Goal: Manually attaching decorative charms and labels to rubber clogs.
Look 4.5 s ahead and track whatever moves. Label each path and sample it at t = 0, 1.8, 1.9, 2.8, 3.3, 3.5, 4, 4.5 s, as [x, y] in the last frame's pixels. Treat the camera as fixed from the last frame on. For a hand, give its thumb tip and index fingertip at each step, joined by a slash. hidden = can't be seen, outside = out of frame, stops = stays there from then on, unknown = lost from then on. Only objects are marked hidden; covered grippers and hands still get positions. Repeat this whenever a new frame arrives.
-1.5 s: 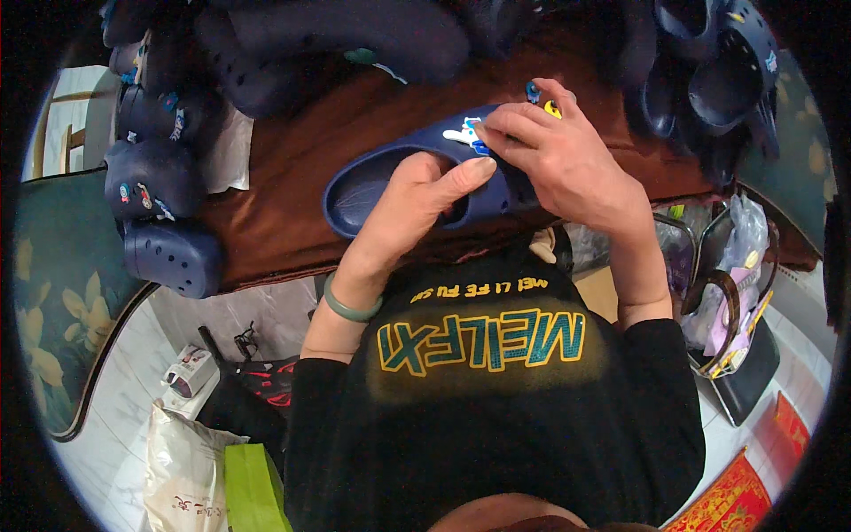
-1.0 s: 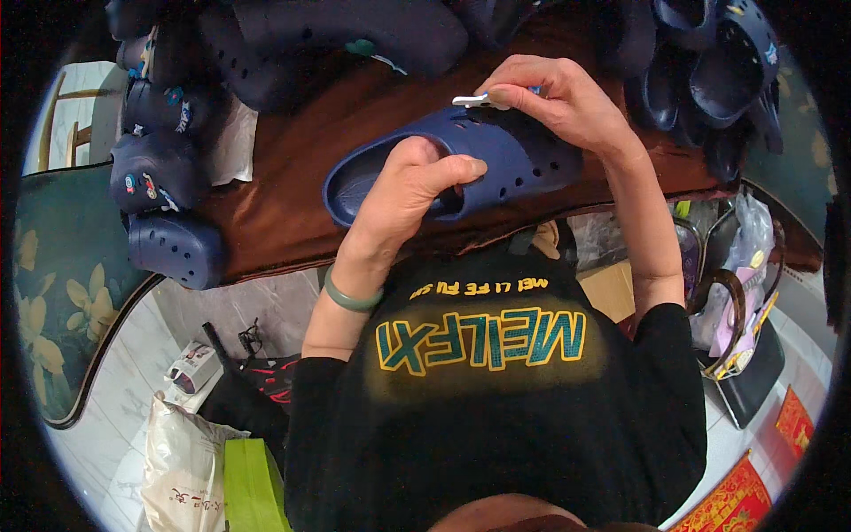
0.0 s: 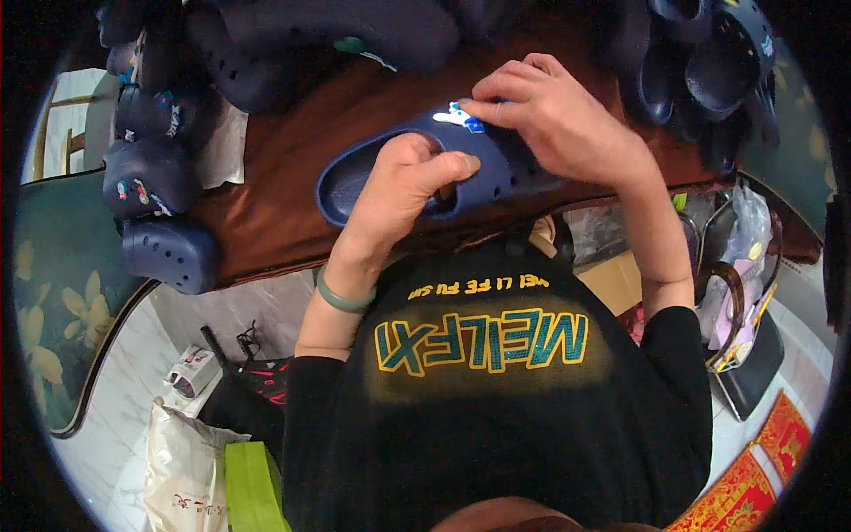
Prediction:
navy clog with donut charms: [439, 166] [446, 143] [442, 144] [439, 145] [439, 147] [443, 144] [458, 145] [451, 146]
white and blue cartoon charm: [460, 118] [448, 101] stops
yellow and blue donut charm: hidden hidden hidden hidden [561, 81] [561, 81] [555, 80] [524, 175]
left hand: [467, 164]/[465, 177] [454, 133]/[454, 165] [456, 130]/[453, 168] [468, 139]/[466, 167] [462, 135]/[453, 169] [454, 137]/[453, 166] [448, 140]/[455, 156] [454, 136]/[456, 164]
right hand: [516, 120]/[472, 108] [535, 108]/[530, 97] [528, 104]/[524, 93] [532, 108]/[525, 95] [511, 115]/[521, 111] [539, 101]/[544, 96] [557, 88]/[566, 72] [532, 180]/[534, 161]

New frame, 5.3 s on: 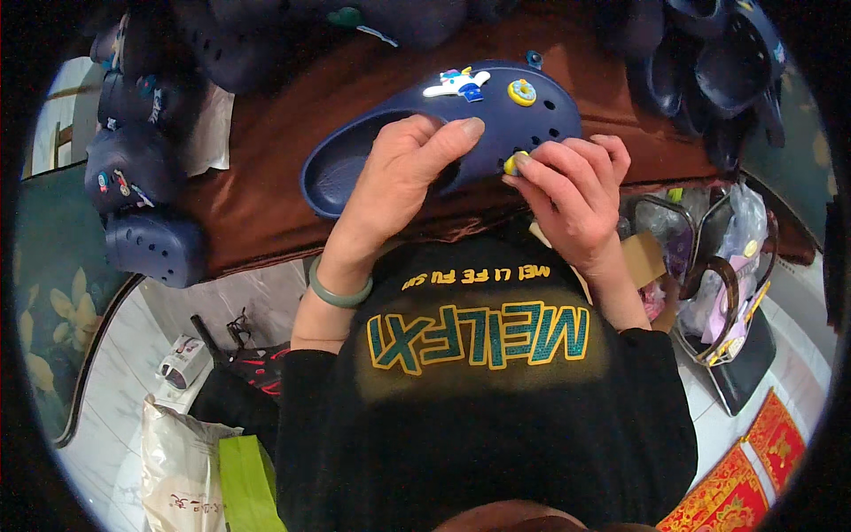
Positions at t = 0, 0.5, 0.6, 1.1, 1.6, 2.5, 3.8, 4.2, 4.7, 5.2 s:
white and blue cartoon charm: [457, 85] [458, 87] [455, 87] [454, 86] [451, 79] [445, 81] [438, 84] [450, 77] [443, 80] [437, 84]
yellow and blue donut charm: [521, 92] [523, 93] [519, 93] [519, 93] [515, 84] [506, 86] [499, 88] [512, 83] [504, 86] [495, 89]
yellow and blue donut charm: [515, 164] [518, 165] [517, 164] [521, 161] [510, 149] [505, 152] [495, 154] [512, 149] [504, 151] [493, 152]
small pink and blue lollipop charm: [533, 59] [533, 59] [533, 59] [533, 59] [533, 59] hidden [523, 117] [549, 117] [535, 114] [524, 115]
left hand: [471, 122]/[459, 166] [478, 129]/[457, 170] [477, 127]/[463, 167] [472, 129]/[455, 170] [465, 116]/[451, 159] [487, 162]/[482, 140] [478, 165]/[483, 145] [493, 160]/[492, 142] [487, 161]/[483, 143] [474, 156]/[474, 143]
right hand: [519, 181]/[524, 163] [525, 181]/[527, 165] [532, 175]/[529, 161] [539, 174]/[530, 161] [516, 163]/[517, 153] [532, 64]/[530, 48] [519, 182]/[520, 152] [562, 115]/[564, 93] [531, 124]/[531, 71] [524, 128]/[528, 90]

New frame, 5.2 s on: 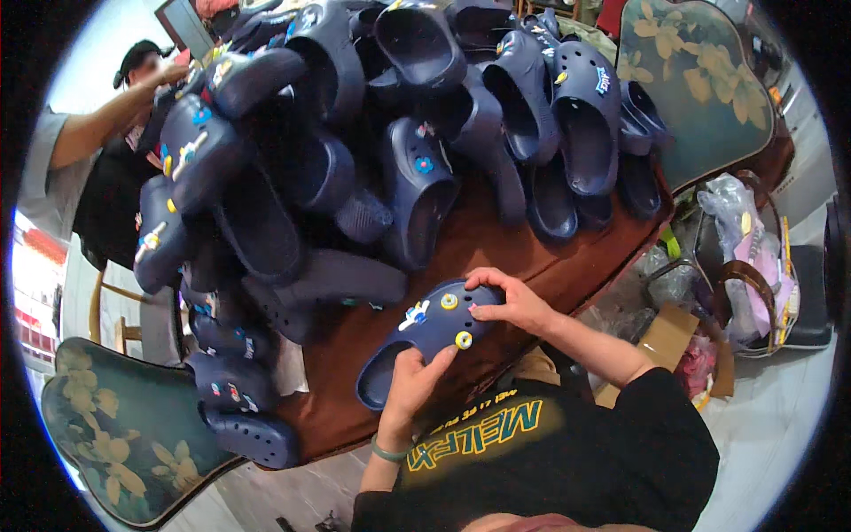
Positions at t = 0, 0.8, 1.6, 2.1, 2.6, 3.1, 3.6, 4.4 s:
navy clog with donut charms: [425, 339] [525, 233] [643, 90] [654, 96] stops
white and blue cartoon charm: [415, 315] [504, 247] [641, 61] [641, 61] [641, 61] [641, 61] hidden hidden
yellow and blue donut charm: [449, 302] [525, 206] hidden hidden hidden hidden hidden hidden
yellow and blue donut charm: [464, 340] [570, 236] hidden hidden hidden hidden hidden hidden
small pink and blue lollipop charm: [472, 309] [563, 195] hidden hidden hidden hidden hidden hidden
navy clog with Alice label: [420, 44] [420, 44] [420, 44] [420, 44] [433, 35] [487, 157] [433, 354] [431, 349]
yellow heart charm: hidden hidden hidden hidden hidden [466, 57] [487, 305] [485, 281]
white and blue cartoon charm: hidden hidden hidden hidden hidden [537, 125] [468, 363] [469, 358]
left hand: [452, 348]/[453, 340] [566, 345]/[563, 289] [507, 332]/[505, 312] [510, 332]/[510, 314] [516, 329]/[518, 312] [510, 336]/[461, 277] [399, 360]/[396, 336] [460, 359]/[464, 345]
right hand: [476, 317]/[471, 290] [533, 327]/[566, 272] [677, 105]/[666, 105] [604, 63]/[605, 55] [455, 39]/[463, 35] [535, 251]/[553, 193] [498, 320]/[489, 265] [484, 286]/[483, 277]

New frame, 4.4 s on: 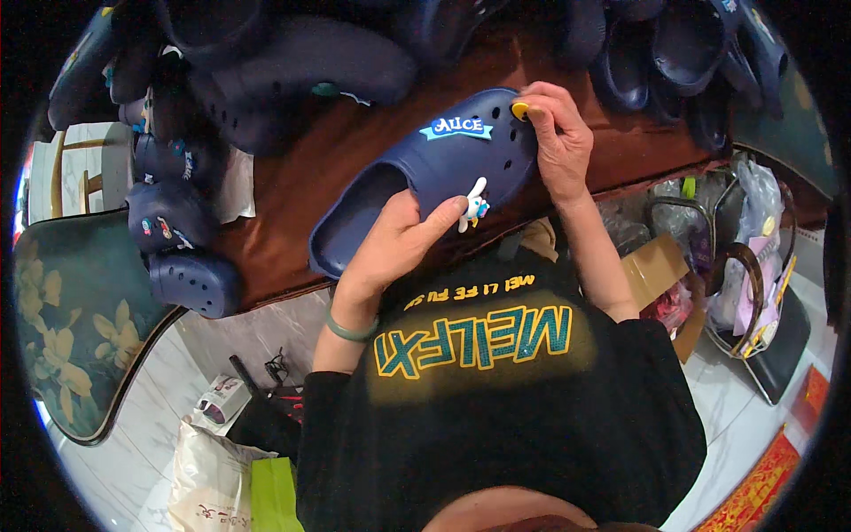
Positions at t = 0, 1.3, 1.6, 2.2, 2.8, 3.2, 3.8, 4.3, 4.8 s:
navy clog with Alice label: [425, 180] [416, 163] [408, 158] [407, 166] [417, 161] stops
yellow heart charm: [520, 109] [484, 111] [481, 96] [495, 146] [485, 140] [487, 141] [488, 134] stops
white and blue cartoon charm: [473, 205] [466, 188] [459, 179] [462, 184] [465, 184] [461, 182] [459, 180] stops
left hand: [463, 203]/[470, 184] [456, 191]/[457, 190] [445, 177]/[454, 174] [452, 181]/[462, 177] [453, 183]/[443, 204] [450, 178]/[459, 175] [428, 146]/[455, 135] [433, 171]/[463, 171] [424, 154]/[455, 152]
right hand: [518, 115]/[518, 104] [482, 120]/[492, 71] [489, 97]/[487, 64] [502, 155]/[502, 133] [484, 139]/[507, 72] [504, 143]/[502, 130] [487, 141]/[486, 60] [479, 143]/[460, 65] [491, 154]/[491, 131]

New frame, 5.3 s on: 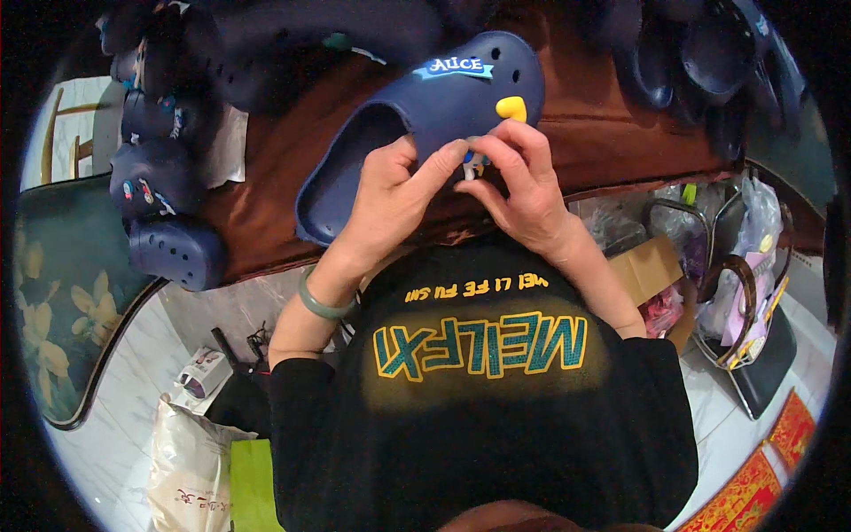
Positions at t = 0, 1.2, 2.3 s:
white and blue cartoon charm: [473, 162] [494, 173] [474, 146]
left hand: [459, 148]/[463, 142] [460, 137]/[472, 133] [482, 162]/[474, 146]
right hand: [463, 185]/[472, 139] [493, 183]/[508, 169] [493, 147]/[491, 128]

